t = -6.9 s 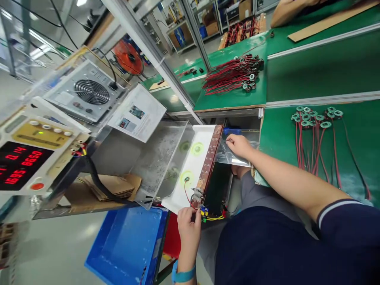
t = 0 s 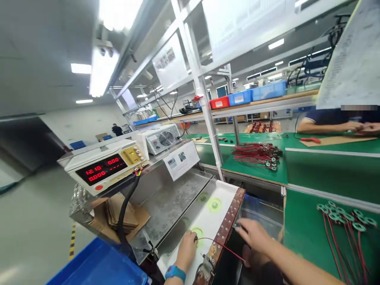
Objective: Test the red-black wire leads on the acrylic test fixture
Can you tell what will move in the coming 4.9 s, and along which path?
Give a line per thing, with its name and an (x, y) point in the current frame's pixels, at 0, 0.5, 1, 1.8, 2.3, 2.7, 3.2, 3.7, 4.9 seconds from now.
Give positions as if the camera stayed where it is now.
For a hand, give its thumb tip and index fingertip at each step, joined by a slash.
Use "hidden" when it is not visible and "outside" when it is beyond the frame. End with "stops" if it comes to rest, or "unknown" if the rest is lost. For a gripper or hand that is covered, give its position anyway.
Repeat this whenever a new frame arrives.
red-black wire lead with round board: (215, 241) (207, 237) (208, 245) (207, 249) (202, 250) (198, 251) (193, 252) (197, 250) (198, 248)
left hand: (195, 242)/(198, 241) (201, 244)/(201, 242) (225, 257)/(223, 258) (223, 252)/(217, 262) unknown
right hand: (239, 229)/(237, 227) (228, 264)/(230, 257) (226, 278)/(225, 263) (230, 266)/(226, 265) unknown

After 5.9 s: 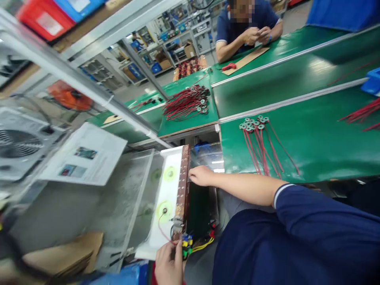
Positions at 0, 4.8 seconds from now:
left hand: (182, 243)/(180, 249) (235, 183)/(232, 175)
right hand: (191, 178)/(191, 179) (194, 171)/(203, 173)

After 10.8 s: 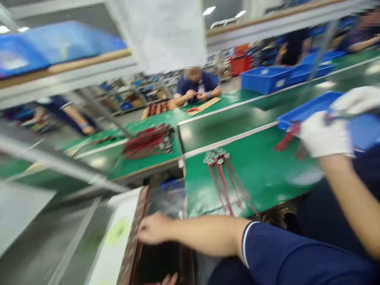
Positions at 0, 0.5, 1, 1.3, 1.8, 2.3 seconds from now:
left hand: (160, 272)/(171, 265) outside/(146, 284) outside outside outside outside
right hand: (158, 210)/(160, 210) (138, 239)/(140, 239) stops

